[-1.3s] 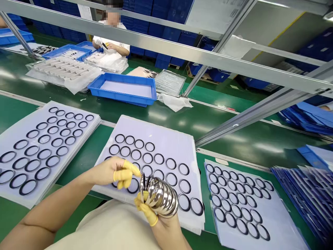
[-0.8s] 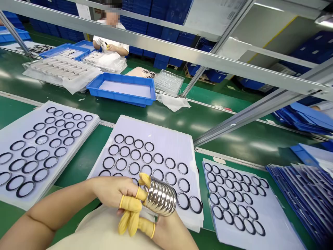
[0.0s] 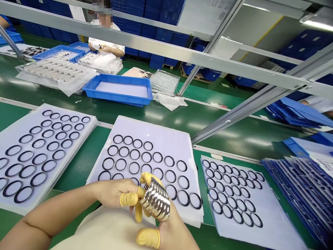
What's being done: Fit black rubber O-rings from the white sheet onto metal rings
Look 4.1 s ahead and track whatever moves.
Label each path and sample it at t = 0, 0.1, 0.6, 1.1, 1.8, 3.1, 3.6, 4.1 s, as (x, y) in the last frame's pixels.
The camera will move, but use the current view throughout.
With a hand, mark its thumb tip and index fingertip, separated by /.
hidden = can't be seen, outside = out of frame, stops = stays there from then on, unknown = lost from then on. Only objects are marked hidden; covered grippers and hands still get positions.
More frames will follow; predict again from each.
stack of shiny metal rings: (156, 200) (155, 200) (152, 203) (152, 205) (150, 204) (155, 205) (157, 214) (152, 209)
left hand: (137, 198)/(146, 220) (137, 190)/(144, 214) (145, 202)/(142, 203) (141, 195)/(142, 208) (146, 201)/(142, 208) (136, 192)/(148, 215) (149, 208)/(145, 204) (142, 201)/(138, 207)
right hand: (139, 249)/(143, 179) (139, 244)/(145, 176) (134, 243)/(143, 175) (145, 245)/(134, 213) outside/(129, 211) (140, 248)/(137, 186) (139, 241)/(137, 192) (142, 238)/(129, 213)

